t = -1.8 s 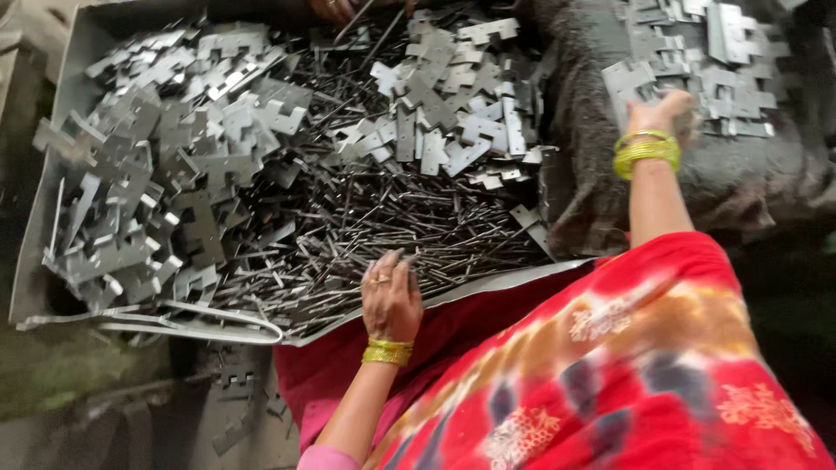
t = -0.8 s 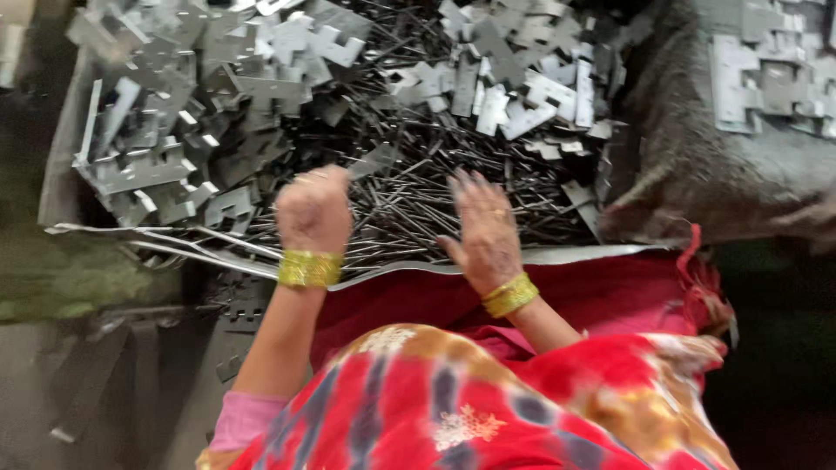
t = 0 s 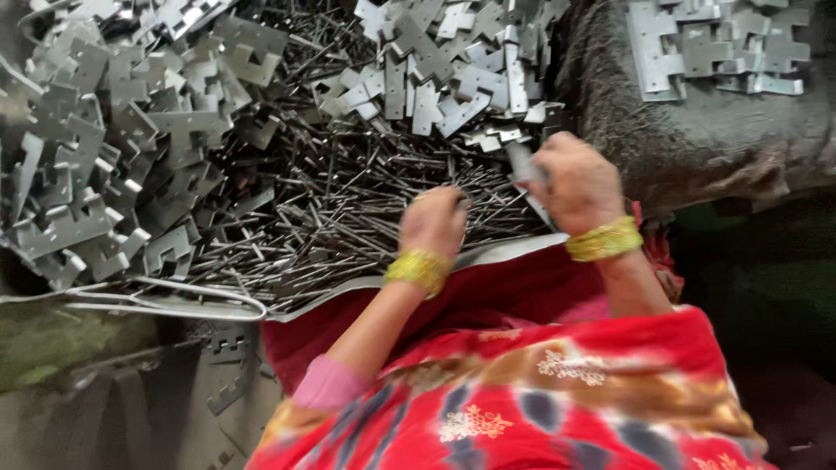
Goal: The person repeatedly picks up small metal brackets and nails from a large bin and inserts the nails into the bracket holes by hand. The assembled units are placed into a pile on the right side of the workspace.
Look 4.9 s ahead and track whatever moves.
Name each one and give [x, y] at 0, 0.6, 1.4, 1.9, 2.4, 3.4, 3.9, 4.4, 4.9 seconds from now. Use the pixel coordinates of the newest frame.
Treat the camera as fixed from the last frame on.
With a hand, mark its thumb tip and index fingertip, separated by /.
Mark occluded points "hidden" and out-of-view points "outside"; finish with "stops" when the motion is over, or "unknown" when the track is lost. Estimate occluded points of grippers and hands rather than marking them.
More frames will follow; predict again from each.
notched steel hinge plate: [364, 179] [417, 175] [381, 260] [473, 167] [685, 18] [644, 33] [619, 42] stops
narrow steel hinge plate: [525, 164] [563, 225] [393, 234] [476, 164] [689, 19] [646, 35] [621, 44] [621, 44] hidden
steel nail: hidden [529, 241] [403, 225] hidden hidden hidden hidden hidden hidden
notched steel hinge plate: hidden hidden hidden hidden [219, 220] [436, 215] [439, 186] [441, 160] [444, 135]
narrow steel hinge plate: hidden hidden hidden hidden hidden hidden [439, 116] [472, 152] [521, 201]
left hand: [465, 204]/[458, 202] [387, 194]/[385, 189] [400, 257]/[397, 239] [238, 210]/[197, 224] [228, 244]/[225, 242] [425, 237]/[428, 235] [340, 226]/[332, 223] [427, 142]/[420, 142] [432, 142]/[420, 141]
right hand: [526, 187]/[542, 178] [545, 205]/[541, 198] [414, 221]/[425, 190] [487, 184]/[500, 168] [658, 49]/[690, 49] [461, 198]/[464, 175] [439, 145]/[439, 143] [497, 156]/[502, 154] [515, 177]/[508, 173]

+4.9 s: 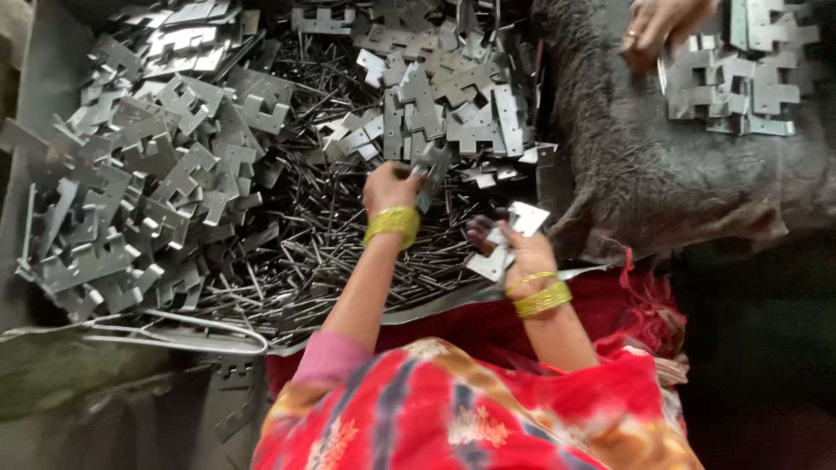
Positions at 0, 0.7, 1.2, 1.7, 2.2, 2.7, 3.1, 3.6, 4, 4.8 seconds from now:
notched steel hinge plate: [431, 174] [407, 264] [508, 200] [622, 85] stops
narrow steel hinge plate: [509, 242] [413, 247] [510, 197] [623, 87] stops
notched steel hinge plate: hidden hidden hidden [336, 196] [419, 210] [481, 220] [521, 227] [361, 250] [363, 245] [392, 287]
narrow steel hinge plate: hidden hidden hidden hidden [441, 195] [767, 185] [602, 269] [427, 286] [464, 286] [364, 280]
steel nail: hidden hidden hidden hidden hidden [634, 166] [560, 279] [435, 281] [475, 274] [389, 257]
left hand: [422, 178]/[411, 176] [398, 268]/[397, 256] [202, 220]/[202, 222] [330, 215]/[325, 222] [381, 299]/[376, 287] [518, 206]/[518, 205] [509, 216]/[501, 206] [324, 255]/[330, 238] [339, 221]/[330, 221] [392, 280]/[377, 275]
right hand: [505, 213]/[499, 208] [416, 230]/[425, 203] [522, 206]/[528, 193] [598, 119]/[617, 112] [460, 192]/[469, 198] [698, 166]/[703, 161] [593, 241]/[582, 232] [437, 256]/[431, 239] [483, 248]/[475, 233] [402, 249]/[388, 246]

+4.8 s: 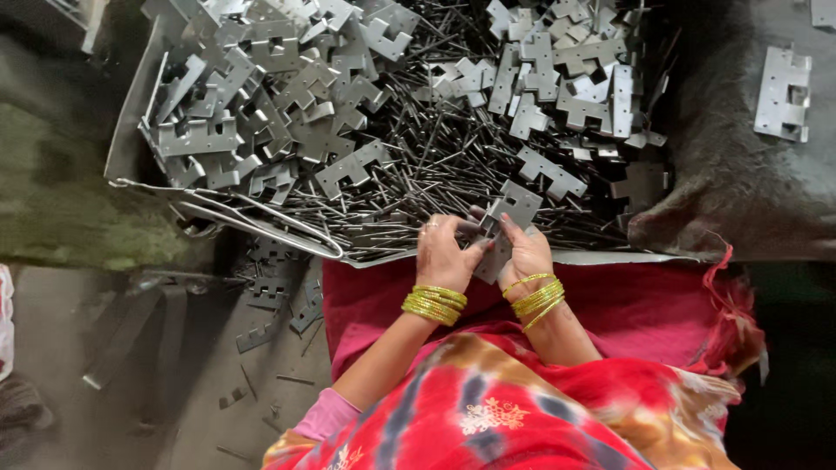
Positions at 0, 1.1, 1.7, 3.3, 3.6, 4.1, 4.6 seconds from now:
notched steel hinge plate: [494, 245] outside outside hidden hidden hidden hidden
narrow steel hinge plate: [509, 219] outside outside hidden hidden hidden hidden
narrow steel hinge plate: [551, 172] [551, 172] [548, 172] [483, 212] [473, 237] [751, 171] outside
notched steel hinge plate: hidden [374, 172] hidden [462, 241] [466, 243] [753, 171] outside
notched steel hinge plate: hidden hidden hidden hidden hidden [355, 166] [602, 176]
left hand: [484, 242]/[472, 233] [350, 185]/[342, 177] [478, 189]/[464, 162] [465, 228]/[459, 223] [454, 235]/[450, 225] [361, 179]/[343, 165] [533, 229]/[529, 200]
right hand: [504, 215]/[489, 210] outside [559, 184]/[555, 180] [484, 199]/[476, 190] [485, 241]/[489, 214] [727, 191]/[754, 186] [623, 187]/[587, 185]

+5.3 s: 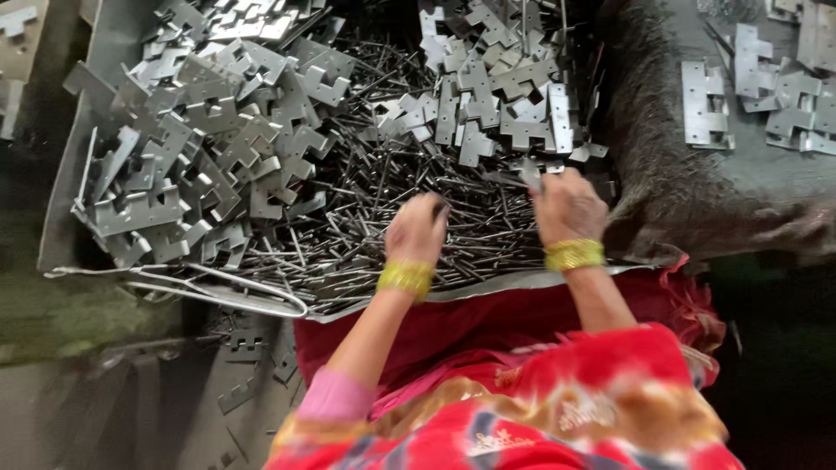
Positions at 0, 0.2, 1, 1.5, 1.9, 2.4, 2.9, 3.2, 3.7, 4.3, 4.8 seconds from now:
notched steel hinge plate: hidden hidden [356, 213] [428, 267] [400, 279] [563, 175] [690, 103] [690, 103] [690, 103] [690, 103] hidden
narrow steel hinge plate: [528, 174] [671, 171] [482, 240] [438, 236] [408, 272] [565, 173] [691, 105] [691, 105] [691, 105] [691, 105] hidden
steel nail: [504, 179] [581, 173] [469, 251] [437, 229] [422, 254] hidden hidden hidden hidden hidden hidden
notched steel hinge plate: hidden hidden hidden hidden hidden [264, 194] [395, 220] [398, 216] [402, 211] [406, 222] [444, 237]
narrow steel hinge plate: hidden hidden hidden hidden hidden hidden hidden [447, 207] [452, 177] [467, 220] [456, 222]
left hand: [447, 209]/[440, 204] [490, 165]/[485, 146] [354, 208]/[344, 197] [430, 253]/[418, 242] [412, 268]/[414, 254] [276, 214]/[271, 213] [360, 224]/[360, 219] [407, 232]/[413, 237] [387, 219]/[370, 214] [384, 221]/[381, 212] [436, 248]/[423, 235]
right hand: [538, 184]/[548, 192] [615, 183]/[620, 186] [472, 228]/[461, 222] [451, 223]/[442, 221] [446, 248]/[442, 217] [574, 191]/[589, 179] [593, 150]/[633, 114] [463, 213]/[442, 203] [469, 180]/[466, 177] [463, 196]/[452, 194] [474, 198]/[437, 203]

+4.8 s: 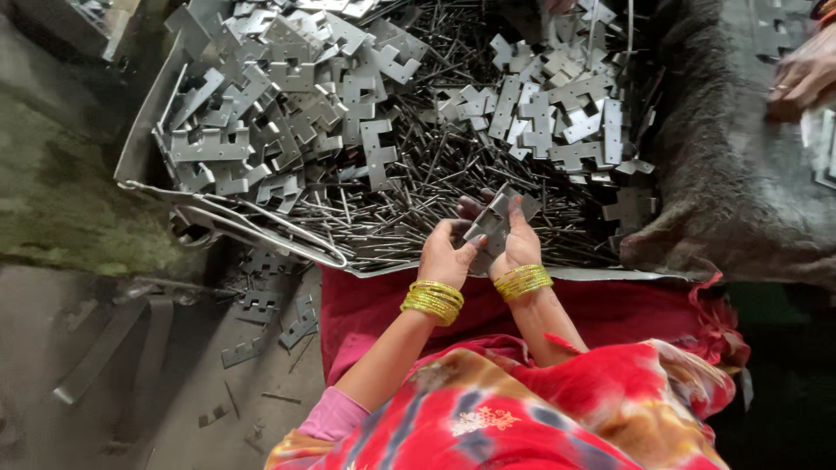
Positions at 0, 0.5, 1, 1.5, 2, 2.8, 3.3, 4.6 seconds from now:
notched steel hinge plate: [490, 228] [507, 236] [772, 140] [787, 154] [787, 154] [787, 154] hidden hidden
narrow steel hinge plate: [506, 215] [514, 235] [775, 141] [784, 156] [784, 156] [784, 156] hidden hidden
notched steel hinge plate: hidden hidden [415, 133] hidden hidden [486, 177] [485, 234] [809, 143]
narrow steel hinge plate: hidden hidden hidden hidden [570, 176] [542, 222] [506, 211] [807, 145]
left hand: [481, 237]/[469, 222] [493, 224]/[494, 219] [388, 159]/[381, 157] [469, 206]/[457, 181] [509, 169]/[507, 161] [457, 158]/[456, 155] [482, 216]/[465, 195] [496, 186]/[492, 170]
right hand: [527, 196]/[487, 194] [514, 240]/[519, 216] [773, 145]/[830, 144] [499, 198]/[497, 191] [560, 187]/[567, 188] [533, 209]/[525, 210] [498, 204]/[488, 200] [558, 222]/[582, 168]

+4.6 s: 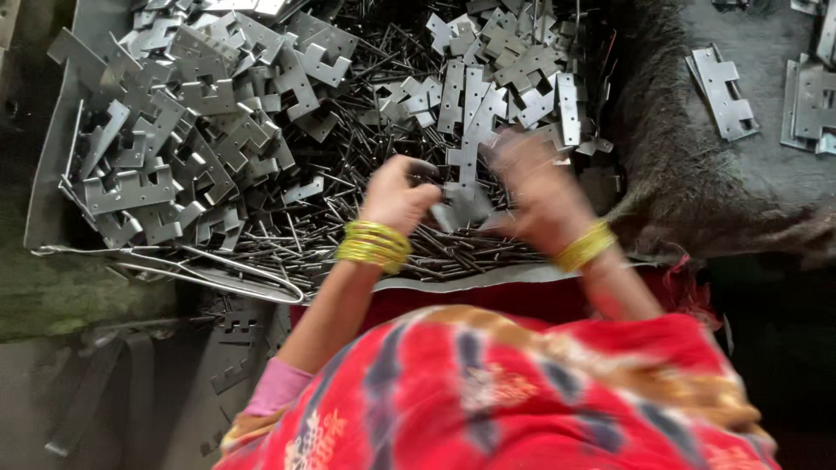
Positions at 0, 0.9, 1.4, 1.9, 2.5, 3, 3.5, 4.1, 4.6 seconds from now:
notched steel hinge plate: [460, 206] [436, 219] [424, 225] [441, 236] [369, 249] [708, 84] [717, 92] hidden hidden
narrow steel hinge plate: hidden [526, 172] [570, 221] [445, 223] [373, 243] [709, 81] [717, 94] hidden hidden
notched steel hinge plate: hidden hidden hidden hidden hidden [302, 189] [317, 230] hidden hidden
narrow steel hinge plate: hidden hidden hidden hidden hidden hidden hidden [494, 164] [609, 170]
left hand: [436, 186]/[432, 170] [448, 163]/[443, 157] [396, 233]/[410, 216] [419, 233]/[412, 222] [348, 218]/[356, 207] [289, 200]/[274, 196] [331, 238]/[319, 229] [415, 260]/[415, 249] [496, 157]/[497, 144]
right hand: [509, 209]/[518, 153] [522, 191]/[535, 190] [568, 191]/[557, 192] [459, 200]/[436, 203] [401, 242]/[400, 227] [693, 114]/[718, 106] [575, 169]/[563, 168] [489, 188]/[499, 186] [596, 197]/[616, 187]

